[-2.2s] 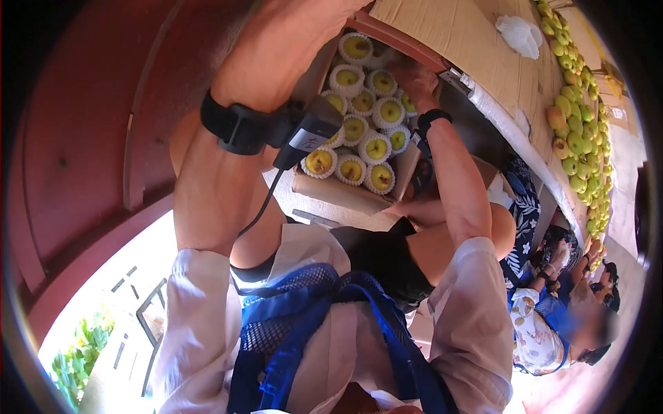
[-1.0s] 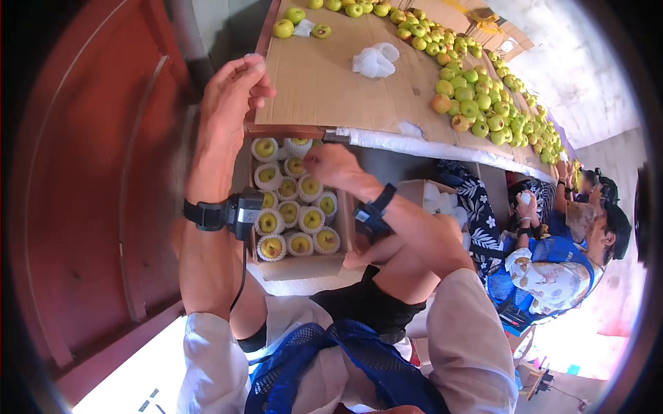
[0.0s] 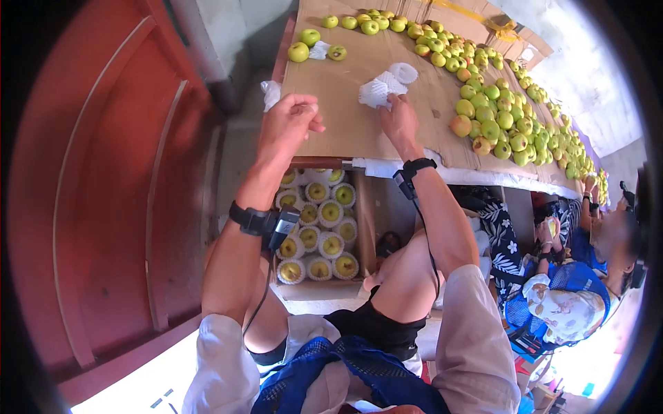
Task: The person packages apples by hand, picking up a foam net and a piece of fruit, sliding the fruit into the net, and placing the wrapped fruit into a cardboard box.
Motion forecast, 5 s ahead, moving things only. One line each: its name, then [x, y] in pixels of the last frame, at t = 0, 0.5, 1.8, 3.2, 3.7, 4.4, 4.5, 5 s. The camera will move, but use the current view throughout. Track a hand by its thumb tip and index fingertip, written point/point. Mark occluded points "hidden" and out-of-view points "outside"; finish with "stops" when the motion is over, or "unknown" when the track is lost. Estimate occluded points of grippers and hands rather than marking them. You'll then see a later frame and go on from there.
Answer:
white foam net sleeve: [372, 94] [337, 101] [311, 107] [329, 109] [335, 112] [338, 113] [338, 111] [330, 113]
white foam net sleeve: [379, 97] [349, 108] [352, 109] hidden hidden hidden hidden hidden
left hand: [316, 107]/[316, 103] [329, 105]/[320, 100] [287, 97]/[301, 92] [311, 102]/[315, 99] [318, 107]/[320, 105] [310, 101]/[314, 101] [319, 100]/[324, 101] [319, 113]/[324, 106]
right hand: [383, 108]/[388, 99] [344, 122]/[350, 109] [362, 115]/[357, 109] [346, 116]/[357, 104] [356, 114]/[358, 109] [366, 113]/[362, 111] [369, 112]/[364, 111] [371, 107]/[373, 107]

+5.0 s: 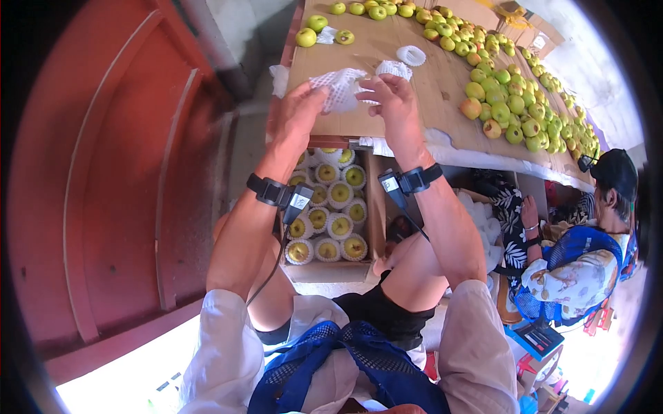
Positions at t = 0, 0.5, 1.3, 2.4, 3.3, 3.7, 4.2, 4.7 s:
white foam net sleeve: [338, 89] [335, 88] [357, 91] [326, 87] [315, 100] [320, 101] [317, 115] [304, 127]
left hand: [327, 87]/[332, 82] [317, 85]/[325, 81] [330, 87]/[319, 80] [332, 96]/[334, 81] [315, 80]/[326, 81] [320, 80]/[338, 80] [309, 79]/[323, 93] [290, 79]/[301, 94]
right hand: [375, 80]/[378, 81] [357, 88]/[362, 84] [383, 79]/[378, 82] [349, 97]/[358, 88] [322, 119]/[321, 101] [328, 108]/[316, 106] [317, 142]/[317, 148] [304, 152]/[308, 149]

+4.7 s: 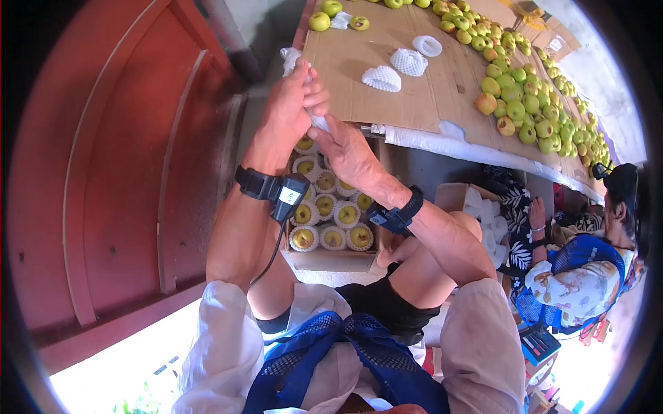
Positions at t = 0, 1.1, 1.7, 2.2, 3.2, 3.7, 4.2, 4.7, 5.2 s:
white foam net sleeve: [315, 109] [304, 97] [315, 100] [307, 110] [314, 111] [320, 109] [323, 108] [325, 82] [335, 94]
white foam net sleeve: [381, 79] [378, 75] [360, 83] [331, 80] [351, 88] [361, 83] [368, 82] [356, 75] [368, 76]
left hand: [303, 59]/[313, 75] [320, 72]/[322, 67] [338, 72]/[339, 76] [325, 71]/[326, 71] [324, 70]/[329, 77] [350, 87]/[349, 91] [350, 85]/[353, 84] [336, 87]/[335, 77] [323, 100]/[341, 80]
right hand: [314, 134]/[318, 131] [393, 73]/[385, 60] [378, 73]/[365, 61] [376, 76]/[372, 63] [382, 75]/[369, 70] [394, 72]/[385, 67] [393, 66]/[388, 62] [375, 66]/[377, 64] [387, 64]/[376, 60]

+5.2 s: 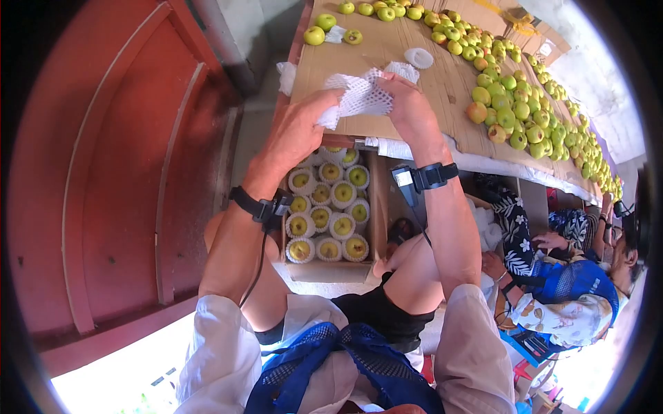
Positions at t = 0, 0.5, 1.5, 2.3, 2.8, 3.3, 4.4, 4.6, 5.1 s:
white foam net sleeve: [329, 112] [322, 108] [306, 117] [308, 116] [308, 118] [313, 120] [315, 124] [311, 120] [322, 116]
white foam net sleeve: [363, 94] [357, 100] [345, 104] [339, 103] [331, 98] [337, 91] [329, 122] [324, 119] [334, 115]
left hand: [317, 118]/[335, 98] [320, 113]/[333, 90] [332, 92]/[328, 87] [332, 93]/[326, 87] [323, 89]/[323, 82] [322, 85]/[324, 78] [328, 86]/[330, 77] [315, 83]/[317, 80] [340, 96]/[341, 86]
right hand: [382, 79]/[370, 76] [378, 89]/[379, 73] [350, 107]/[344, 92] [345, 99]/[356, 88] [335, 113]/[345, 89] [350, 107]/[352, 89] [334, 123]/[332, 99] [325, 130]/[324, 108] [327, 123]/[320, 104]

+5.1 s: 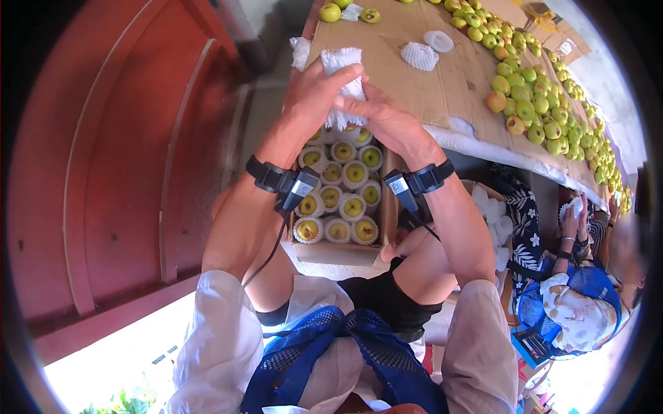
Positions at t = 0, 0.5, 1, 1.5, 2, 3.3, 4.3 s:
white foam net sleeve: [337, 88] [344, 78] [339, 98] [355, 132] [345, 104] [345, 58] [335, 57]
white foam net sleeve: [349, 87] [351, 84] [345, 112] [365, 147] [355, 104] [405, 68] [391, 73]
left hand: [356, 69]/[357, 60] [368, 70]/[362, 67] [331, 47]/[343, 69] [377, 104]/[366, 129] [336, 64]/[346, 64] [349, 67]/[332, 52] [383, 76]/[385, 76]
right hand: [341, 94]/[335, 77] [332, 112]/[339, 108] [337, 120]/[339, 113] [363, 164]/[358, 155] [353, 118]/[360, 108] [417, 73]/[405, 75] [408, 74]/[400, 75]

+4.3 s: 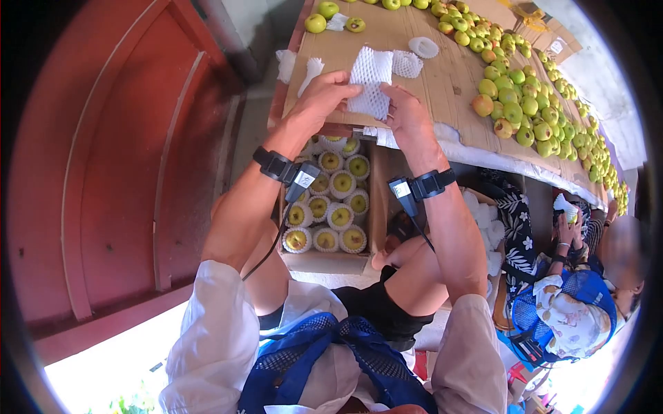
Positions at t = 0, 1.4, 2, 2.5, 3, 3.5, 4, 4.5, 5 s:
left hand: [361, 87]/[364, 86] [343, 87]/[356, 75] [365, 103]/[368, 72] [355, 90]/[362, 73] [349, 80]/[356, 75] [349, 80]/[361, 73] [341, 74]/[353, 69] [344, 75]/[357, 72] [351, 81]/[360, 84]
right hand: [387, 84]/[379, 85] [392, 84]/[378, 88] [381, 93]/[383, 83] [371, 93]/[373, 81] [382, 86]/[372, 84] [395, 80]/[380, 81] [402, 74]/[384, 70] [396, 79]/[379, 74] [384, 85]/[383, 88]

